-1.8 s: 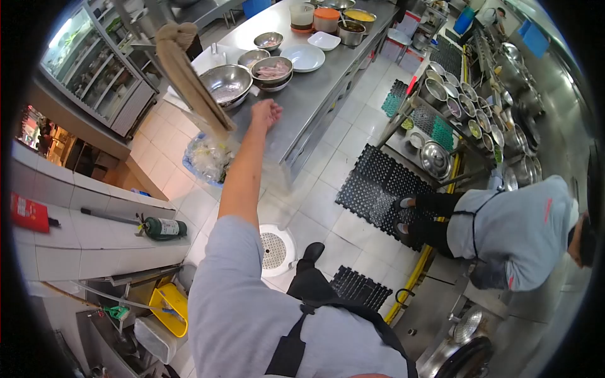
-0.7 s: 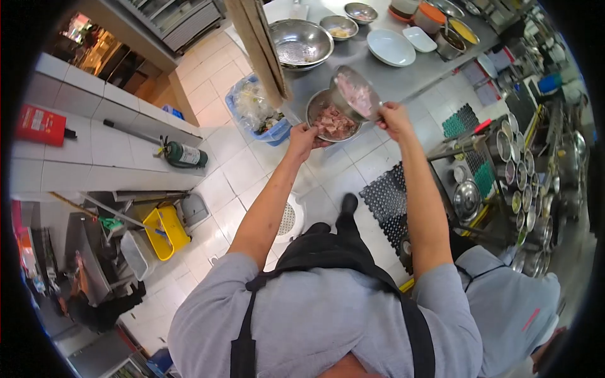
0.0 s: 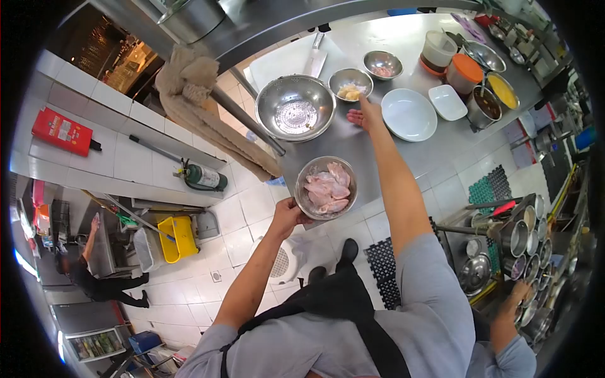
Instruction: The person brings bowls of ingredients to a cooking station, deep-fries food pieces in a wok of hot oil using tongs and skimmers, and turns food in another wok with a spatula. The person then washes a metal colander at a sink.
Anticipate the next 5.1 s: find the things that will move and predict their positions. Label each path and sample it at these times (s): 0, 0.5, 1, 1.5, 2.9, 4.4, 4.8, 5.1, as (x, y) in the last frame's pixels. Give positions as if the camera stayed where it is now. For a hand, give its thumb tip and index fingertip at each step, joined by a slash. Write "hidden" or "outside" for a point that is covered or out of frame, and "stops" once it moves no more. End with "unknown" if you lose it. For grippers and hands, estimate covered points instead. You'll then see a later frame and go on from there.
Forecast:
small steel bowl for floured pieces: (351, 85) (349, 87) (393, 61) (415, 103) outside outside outside outside
small steel bowl for pink meat slices: (383, 65) (383, 65) (383, 65) (386, 96) hidden hidden outside outside
left hand: (307, 204)/(309, 204) (308, 204)/(310, 203) (308, 206)/(309, 204) (310, 200)/(312, 201) outside outside outside outside
right hand: (357, 97)/(357, 105) (359, 85)/(365, 89) (397, 66)/(398, 68) (430, 121)/(430, 108) outside outside outside outside

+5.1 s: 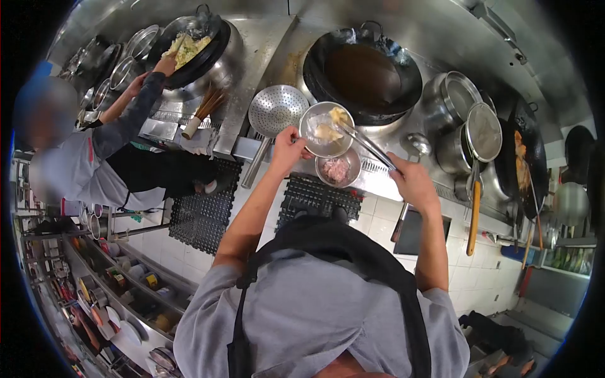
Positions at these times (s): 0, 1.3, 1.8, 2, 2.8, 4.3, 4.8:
small steel bowl for floured pieces: (327, 129) (316, 114) (314, 109) (321, 108) (329, 97) (330, 94) (317, 92)
metal tongs: (367, 146) (398, 94) (355, 116) (386, 91) (353, 108) (357, 118) (382, 108)
left hand: (305, 140)/(302, 139) (302, 129)/(299, 130) (300, 123)/(296, 126) (306, 121)/(302, 123) (313, 113)/(308, 115) (315, 108)/(310, 109) (307, 105)/(304, 107)
right hand: (394, 173)/(392, 154) (413, 116)/(415, 103) (385, 140)/(381, 122) (410, 121)/(408, 103) (379, 128)/(376, 113) (380, 137)/(378, 120) (397, 125)/(398, 114)

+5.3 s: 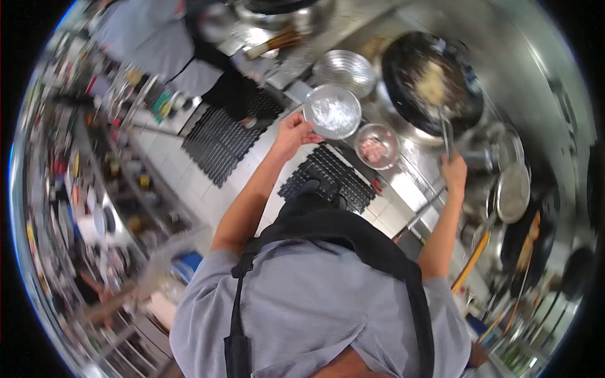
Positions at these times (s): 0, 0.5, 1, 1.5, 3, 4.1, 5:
small steel bowl for floured pieces: (332, 112) (174, 187) (103, 226) hidden hidden hidden hidden
small steel bowl for pink meat slices: (376, 146) (376, 146) (376, 146) (376, 146) (376, 146) (376, 119) (393, 75)
metal tongs: (447, 134) (429, 123) (378, 111) (372, 160) (348, 115) (408, 150) (430, 108)
left hand: (312, 123)/(308, 125) (177, 205)/(177, 203) (116, 231)/(116, 226) (261, 201)/(270, 194) (334, 137)/(343, 142) (359, 125)/(361, 125) (378, 83)/(375, 87)
right hand: (445, 155)/(452, 149) (425, 140)/(423, 137) (379, 136)/(382, 132) (362, 182)/(357, 169) (450, 176)/(457, 168) (427, 175)/(427, 162) (450, 132)/(450, 117)

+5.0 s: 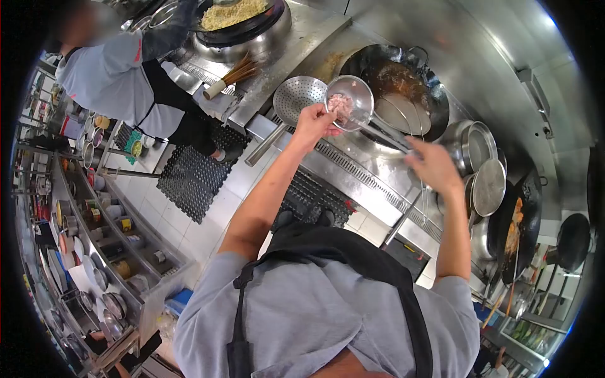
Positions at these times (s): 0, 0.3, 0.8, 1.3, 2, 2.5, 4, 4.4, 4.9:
small steel bowl for pink meat slices: (349, 103) (347, 100) (347, 101) (345, 98) (346, 94) (346, 100) (346, 102) (360, 83) (347, 85)
metal tongs: (389, 134) (412, 107) (408, 106) (409, 100) (405, 104) (407, 92) (427, 100) (425, 98) (417, 100)
left hand: (334, 114)/(332, 119) (334, 108)/(333, 111) (333, 111)/(332, 114) (333, 102)/(332, 105) (332, 102)/(332, 106) (331, 107)/(331, 111) (330, 110)/(330, 113) (348, 91)/(349, 93) (334, 92)/(334, 96)
right hand: (412, 156)/(411, 139) (432, 144)/(433, 129) (429, 134)/(430, 120) (426, 122)/(427, 113) (428, 134)/(428, 120) (425, 118)/(427, 107) (437, 119)/(440, 113) (438, 121)/(440, 109) (430, 115)/(433, 108)

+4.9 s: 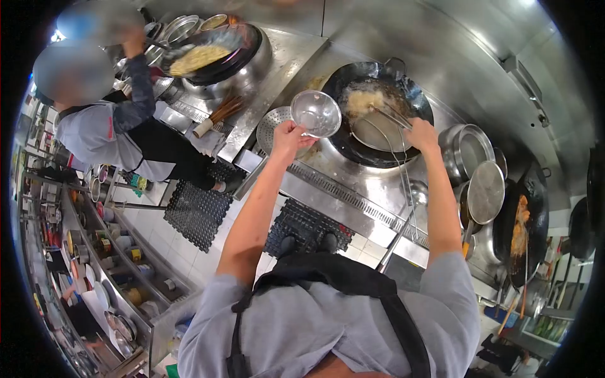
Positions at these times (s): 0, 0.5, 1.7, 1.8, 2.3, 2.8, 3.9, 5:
small steel bowl for pink meat slices: (316, 114) (286, 143) (307, 154) (285, 184) (142, 281) (114, 303) hidden hidden
metal tongs: (392, 116) (377, 113) (409, 131) (395, 127) (246, 213) (201, 245) (471, 272) hidden
left hand: (304, 123)/(304, 127) (274, 155)/(275, 158) (292, 165)/(292, 166) (266, 194)/(268, 195) (148, 291)/(148, 289) (118, 304)/(117, 302) (242, 277)/(243, 277) (248, 258)/(249, 258)
right hand: (408, 129)/(411, 122) (388, 120)/(395, 113) (411, 152)/(421, 143) (406, 159)/(410, 148) (266, 233)/(270, 220) (212, 257)/(216, 255) (464, 283)/(468, 287) (407, 210)/(418, 190)

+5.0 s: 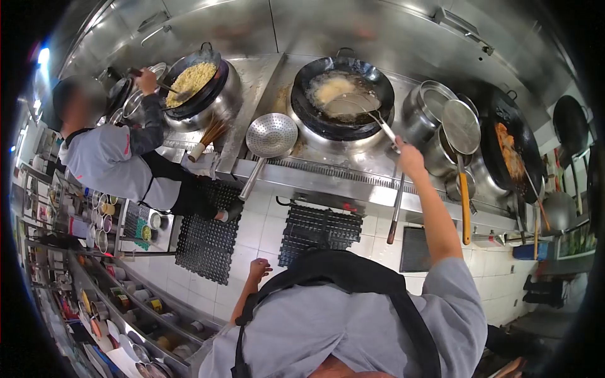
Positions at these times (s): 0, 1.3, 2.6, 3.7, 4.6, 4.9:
mesh skimmer with wire handle: (352, 105) (340, 94) (332, 94) (329, 81) (314, 79) (345, 71)
perforated steel skimmer: (271, 135) (272, 140) (285, 125) (276, 134) (281, 128) (275, 133)
left hand: (267, 262)/(269, 261) (269, 185)/(270, 186) (280, 176)/(281, 178) (272, 185)/(273, 187) (275, 182)/(276, 182) (270, 182)/(271, 183)
right hand: (396, 160)/(398, 140) (401, 145)/(398, 145) (387, 160)/(385, 164) (357, 137)/(356, 138) (363, 148)/(363, 152) (388, 133)/(381, 120)

